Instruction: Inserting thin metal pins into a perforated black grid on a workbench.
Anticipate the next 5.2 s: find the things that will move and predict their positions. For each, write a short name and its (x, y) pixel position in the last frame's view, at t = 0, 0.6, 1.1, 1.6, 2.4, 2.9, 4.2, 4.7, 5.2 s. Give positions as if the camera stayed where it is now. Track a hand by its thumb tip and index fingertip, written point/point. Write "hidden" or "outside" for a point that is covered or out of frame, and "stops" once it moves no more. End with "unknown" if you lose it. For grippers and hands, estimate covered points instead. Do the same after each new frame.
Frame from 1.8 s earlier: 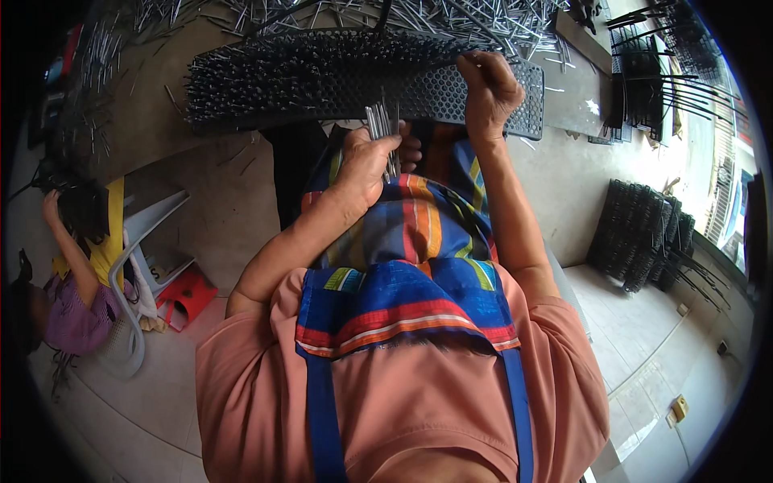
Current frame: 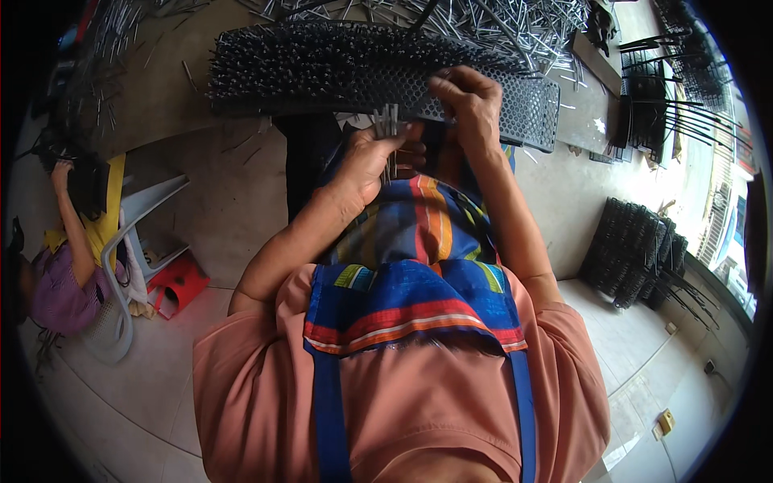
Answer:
small bundle of thin metal pins: (388, 130) (374, 130) (375, 132) (381, 132) (383, 134) (383, 131) (391, 131) (404, 134) (396, 146)
left hand: (412, 141)/(419, 132) (388, 140)/(397, 125) (388, 138)/(394, 125) (396, 134)/(403, 121) (394, 132)/(403, 127) (398, 124)/(408, 122) (399, 123)/(410, 122) (413, 125)/(425, 125) (406, 133)/(418, 138)
right hand: (433, 84)/(435, 84) (402, 58)/(404, 50) (387, 60)/(389, 50) (397, 99)/(402, 104) (407, 64)/(412, 55) (406, 100)/(409, 101) (419, 64)/(420, 53) (418, 108)/(422, 108) (460, 72)/(463, 66)

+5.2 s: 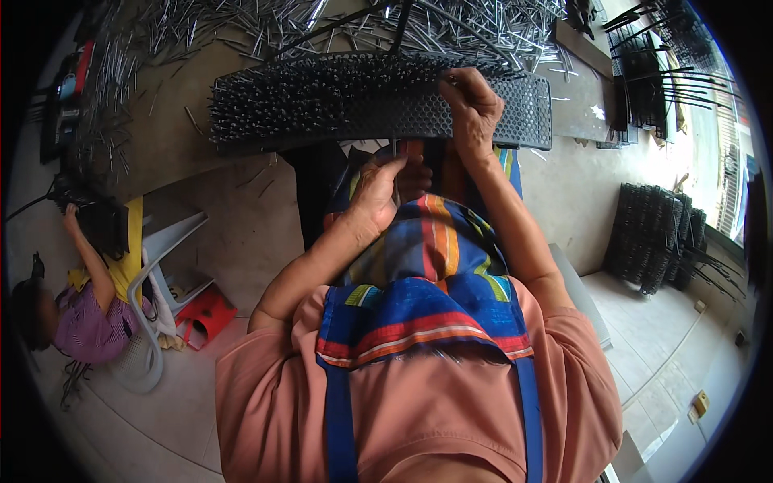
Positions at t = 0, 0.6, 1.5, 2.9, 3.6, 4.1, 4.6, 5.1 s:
left hand: (402, 153)/(415, 157) (397, 146)/(412, 146) (412, 148)/(427, 144) (387, 101)/(394, 85) (456, 49)/(509, 39) (476, 50)/(497, 39) (368, 24)/(389, 15) (390, 16)/outside
right hand: (442, 85)/(445, 79) (427, 89)/(427, 80) (415, 91)/(415, 82) (436, 102)/(431, 88) (429, 141)/(434, 128) (438, 152)/(432, 131) (434, 148)/(429, 131) (432, 144)/(429, 128)

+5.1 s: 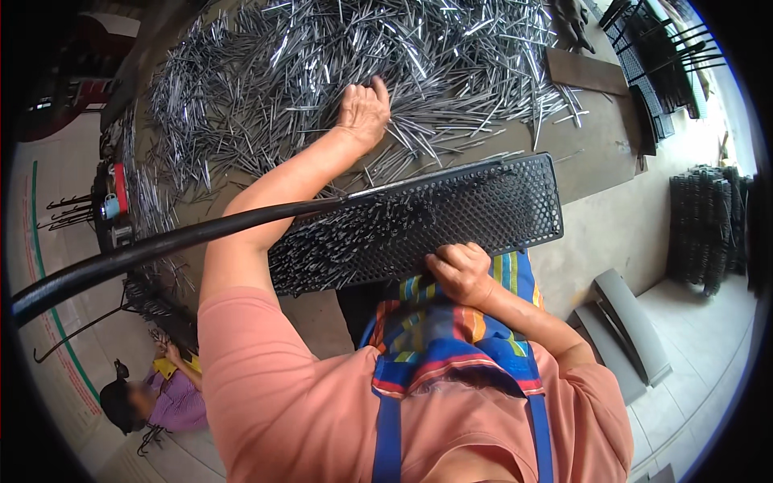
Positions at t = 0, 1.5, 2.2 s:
large handful of thin metal pins: hidden (332, 29) (212, 203)
left hand: (379, 120)/(380, 80) (379, 33)/(362, 31) (232, 196)/(232, 186)
right hand: (440, 270)/(432, 259) (381, 40)/(364, 53) (405, 238)/(400, 221)

